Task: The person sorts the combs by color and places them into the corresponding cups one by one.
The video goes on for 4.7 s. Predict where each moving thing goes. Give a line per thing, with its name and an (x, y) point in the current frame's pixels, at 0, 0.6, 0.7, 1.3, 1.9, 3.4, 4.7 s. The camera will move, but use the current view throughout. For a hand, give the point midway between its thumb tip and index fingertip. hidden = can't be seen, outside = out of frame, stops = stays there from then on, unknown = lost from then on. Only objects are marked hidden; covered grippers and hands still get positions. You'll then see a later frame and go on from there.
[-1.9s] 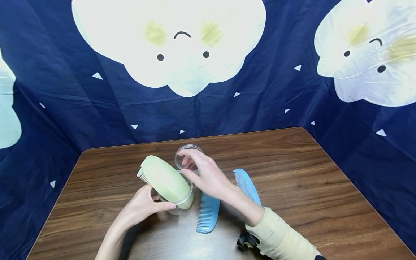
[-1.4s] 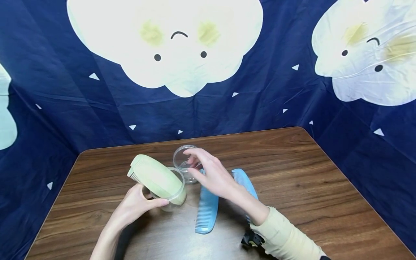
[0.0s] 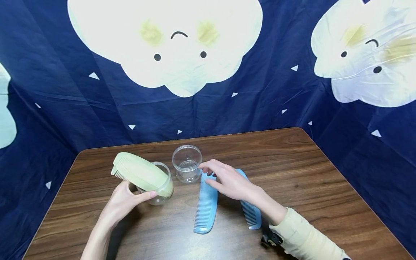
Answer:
blue plastic comb: (207, 202) (207, 202) (207, 202) (207, 202) (207, 203) (208, 204) (227, 211)
left hand: (146, 185) (143, 184) (143, 183) (141, 182) (118, 171) (133, 149) (175, 151)
right hand: (196, 175) (198, 190) (199, 192) (201, 202) (201, 204) (202, 207) (212, 206)

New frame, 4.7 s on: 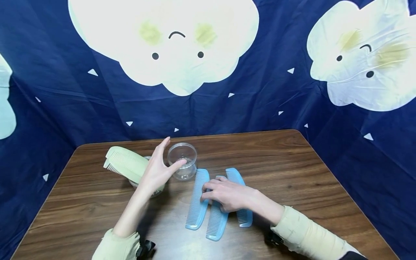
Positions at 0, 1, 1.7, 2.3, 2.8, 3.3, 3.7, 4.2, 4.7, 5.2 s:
clear plastic cup: (183, 162) (183, 162) (184, 162) (185, 164) (187, 167) (188, 171) (188, 174) (188, 176) (187, 178) (188, 180)
blue plastic comb: (219, 208) (219, 208) (217, 208) (215, 207) (215, 197) (216, 180) (216, 166) (215, 150) (206, 139) (194, 141)
left hand: (170, 148) (177, 148) (177, 151) (177, 154) (179, 158) (180, 162) (180, 165) (178, 169) (178, 172) (177, 175)
right hand: (205, 203) (213, 215) (212, 215) (210, 210) (210, 200) (209, 184) (209, 170) (209, 156) (200, 145) (188, 146)

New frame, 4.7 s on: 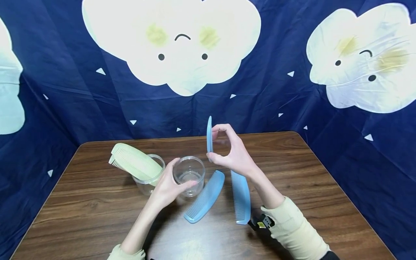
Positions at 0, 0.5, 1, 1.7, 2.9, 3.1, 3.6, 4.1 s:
blue plastic comb: (209, 137) (198, 140) (189, 149) (184, 161) (182, 171) stops
left hand: (181, 170) (180, 173) (180, 173) (181, 173) (183, 179) stops
right hand: (204, 143) (192, 143) (182, 151) (177, 162) (194, 163) (197, 165) (202, 173) (204, 180)

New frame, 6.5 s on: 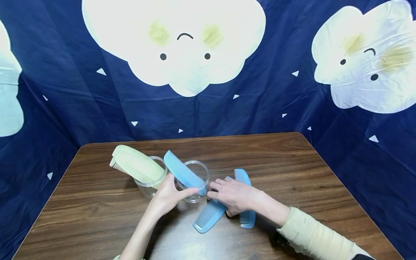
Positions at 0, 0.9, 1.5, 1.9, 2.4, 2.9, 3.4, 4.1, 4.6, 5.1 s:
blue plastic comb: (215, 208) (216, 206) (217, 197) (216, 186) (214, 168) (207, 154) (200, 149) (192, 148) (190, 156) (187, 160)
right hand: (213, 207) (215, 203) (214, 198) (214, 189) (211, 173) (203, 162) (195, 156) (186, 155) (184, 160) (184, 163)

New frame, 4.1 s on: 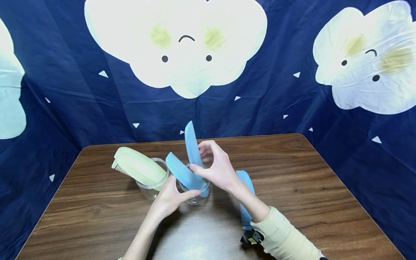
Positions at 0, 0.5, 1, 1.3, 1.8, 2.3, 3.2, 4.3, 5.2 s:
blue plastic comb: (194, 150) (191, 157) (188, 162) (187, 174) stops
right hand: (188, 157) (186, 162) (186, 164) (188, 163) (197, 161) (209, 160) (225, 167) (236, 185) (238, 189)

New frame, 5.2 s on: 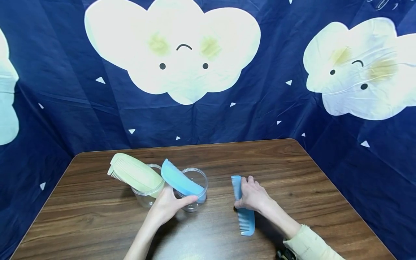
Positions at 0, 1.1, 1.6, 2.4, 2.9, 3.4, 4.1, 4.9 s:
blue plastic comb: (244, 205) (248, 202) (244, 194) (231, 175) (229, 164) (228, 154) (220, 145) (202, 156)
right hand: (234, 194) (237, 192) (235, 184) (226, 163) (224, 154) (224, 145) (216, 137) (196, 146)

